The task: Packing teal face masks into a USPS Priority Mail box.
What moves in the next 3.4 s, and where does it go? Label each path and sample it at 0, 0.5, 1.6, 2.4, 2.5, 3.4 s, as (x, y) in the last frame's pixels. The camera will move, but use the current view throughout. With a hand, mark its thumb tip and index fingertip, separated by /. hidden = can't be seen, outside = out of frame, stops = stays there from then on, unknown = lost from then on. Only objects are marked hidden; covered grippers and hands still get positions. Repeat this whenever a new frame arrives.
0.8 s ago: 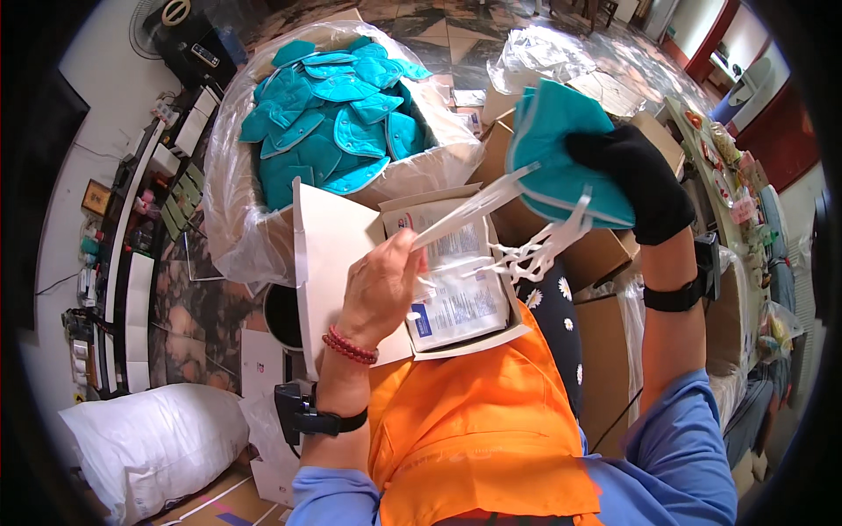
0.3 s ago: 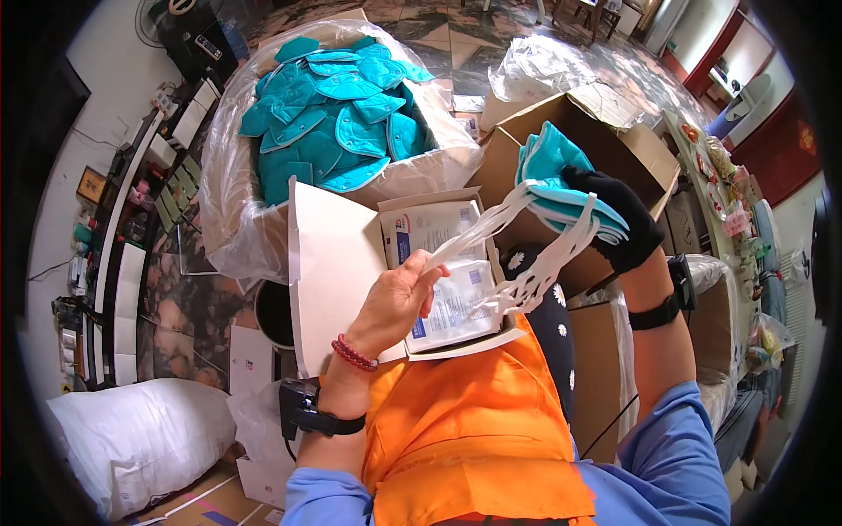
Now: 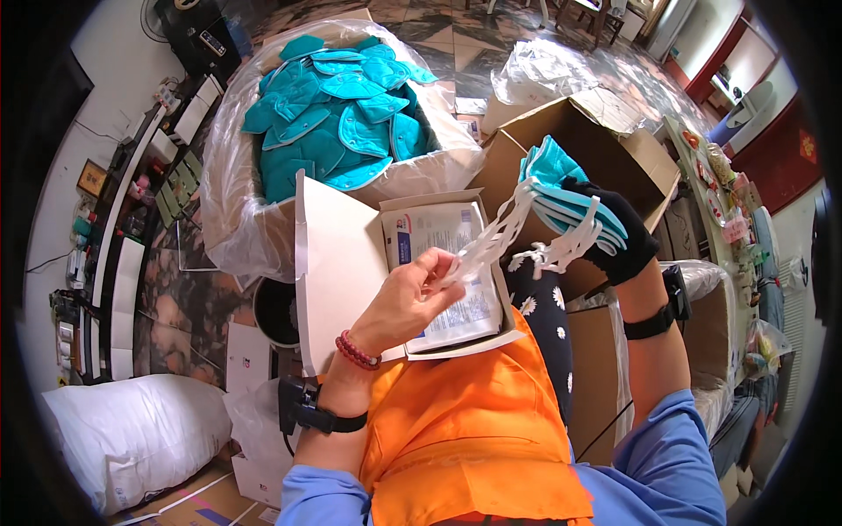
stack of teal face masks with white straps: (566, 197) (589, 186) (598, 199) (485, 356) (483, 360) (543, 285)
left hand: (462, 279)/(459, 271) (445, 291)/(440, 315) (457, 290)/(458, 317) (459, 293)/(453, 299) (461, 297)/(449, 300) (498, 346)/(491, 359)
right hand: (576, 251)/(579, 198) (605, 170)/(587, 170) (610, 189)/(589, 179) (490, 370)/(470, 328) (484, 376)/(475, 347) (525, 310)/(523, 266)

